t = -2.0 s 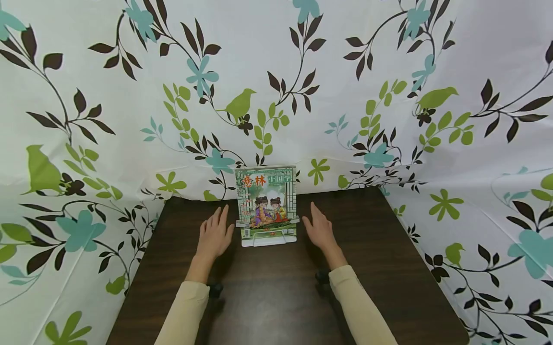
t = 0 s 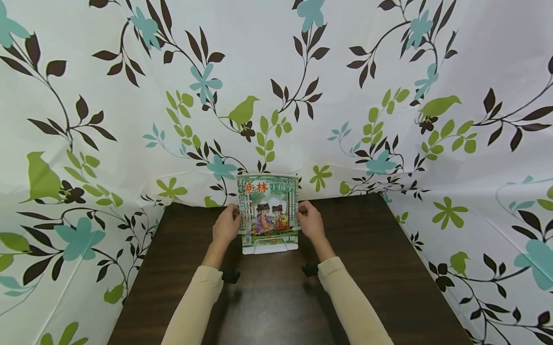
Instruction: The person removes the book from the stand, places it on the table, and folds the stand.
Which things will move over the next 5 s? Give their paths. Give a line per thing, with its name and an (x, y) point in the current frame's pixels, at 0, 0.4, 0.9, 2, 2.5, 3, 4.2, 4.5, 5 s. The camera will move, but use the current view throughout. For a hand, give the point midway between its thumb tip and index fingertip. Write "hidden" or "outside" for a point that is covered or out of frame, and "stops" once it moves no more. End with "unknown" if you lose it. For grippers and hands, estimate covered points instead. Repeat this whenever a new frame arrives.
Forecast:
green illustrated book: (268, 209) (269, 209) (269, 206) (271, 203) (271, 200) (272, 196) (287, 186) (296, 185) (307, 186)
left hand: (236, 216) (236, 215) (236, 212) (237, 208) (236, 206) (237, 202) (249, 191) (257, 187) (272, 187)
right hand: (296, 212) (296, 212) (297, 209) (300, 205) (300, 203) (302, 200) (316, 194) (324, 195) (335, 199)

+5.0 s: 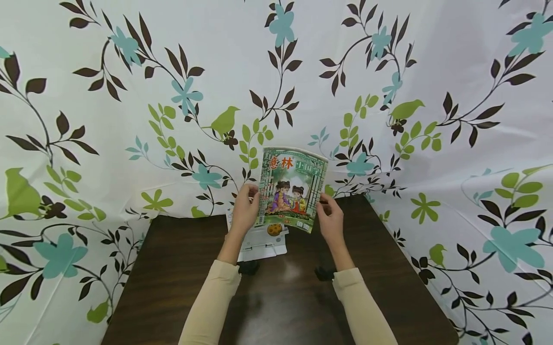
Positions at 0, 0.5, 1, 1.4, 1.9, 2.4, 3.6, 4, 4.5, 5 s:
green illustrated book: (290, 190) (315, 193) (328, 201) (333, 215) (335, 226) (338, 228) (337, 234) (335, 237) stops
left hand: (256, 192) (281, 192) (297, 196) (307, 205) (316, 219) (322, 223) (315, 231) (316, 240) (322, 254) (322, 254)
right hand: (317, 200) (340, 205) (353, 211) (360, 220) (360, 227) (362, 230) (359, 231) (361, 234) (358, 243) (357, 244)

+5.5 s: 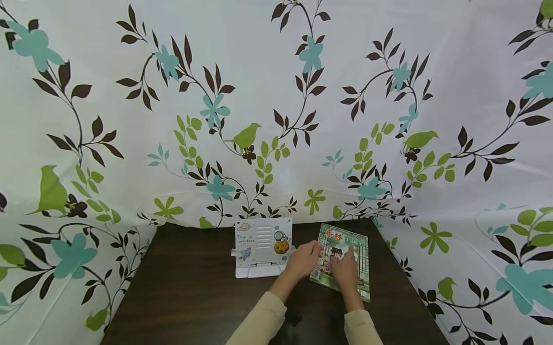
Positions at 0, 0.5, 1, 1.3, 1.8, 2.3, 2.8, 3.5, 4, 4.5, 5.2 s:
white folding book stand: (264, 246) (264, 246) (265, 247) (265, 247) (265, 247) (264, 247) (265, 246) (261, 248) (258, 251) (256, 251) (254, 254)
left hand: (320, 252) (279, 221) (253, 216) (250, 222) (249, 222) (248, 222) (248, 222) (242, 225) (238, 229) (235, 232) (234, 238)
right hand: (344, 254) (307, 253) (284, 270) (279, 273) (277, 282) (275, 288) (275, 287) (277, 282) (278, 277) (277, 272) (276, 266)

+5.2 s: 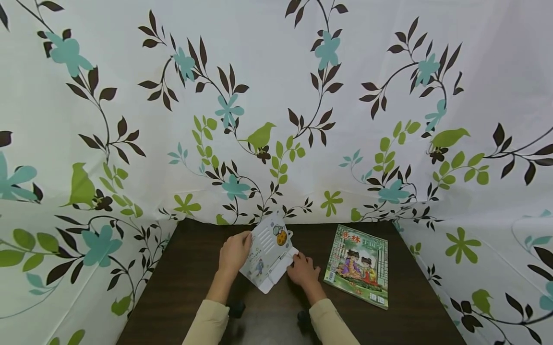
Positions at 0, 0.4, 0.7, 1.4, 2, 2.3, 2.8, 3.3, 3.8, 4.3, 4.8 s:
left hand: (248, 236) (248, 239) (250, 239) (256, 240) (262, 248) (264, 251) (270, 252) (261, 248) (267, 252) stops
right hand: (289, 265) (289, 262) (288, 259) (290, 251) (292, 247) (292, 245) (291, 245) (289, 240) (274, 250) (267, 256) (267, 256)

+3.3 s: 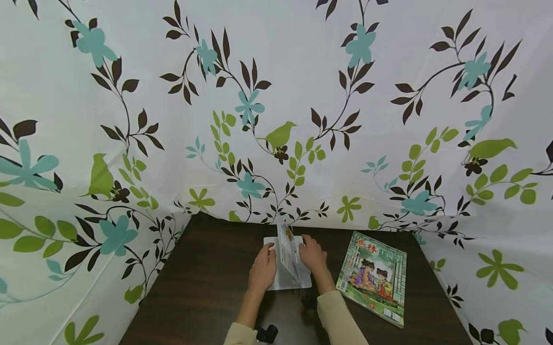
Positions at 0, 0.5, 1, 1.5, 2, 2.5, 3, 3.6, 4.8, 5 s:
left hand: (272, 250) (278, 254) (282, 257) (280, 257) (281, 255) (284, 253) (286, 255) (289, 258) (286, 258) (281, 253)
right hand: (301, 244) (285, 253) (278, 259) (277, 259) (281, 258) (298, 254) stops

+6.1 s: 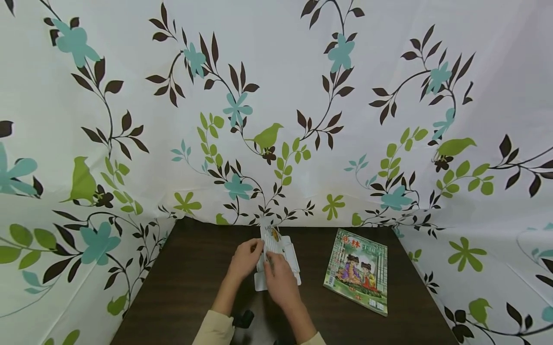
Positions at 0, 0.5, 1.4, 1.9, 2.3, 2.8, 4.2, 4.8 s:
white folding book stand: (274, 252) (272, 252) (267, 258) stops
left hand: (261, 245) (252, 254) (235, 271) (233, 276) (233, 278) (234, 282) (237, 295) (238, 294)
right hand: (261, 261) (253, 269) (237, 288) (236, 293) (236, 296) (246, 286) (282, 263) (286, 271)

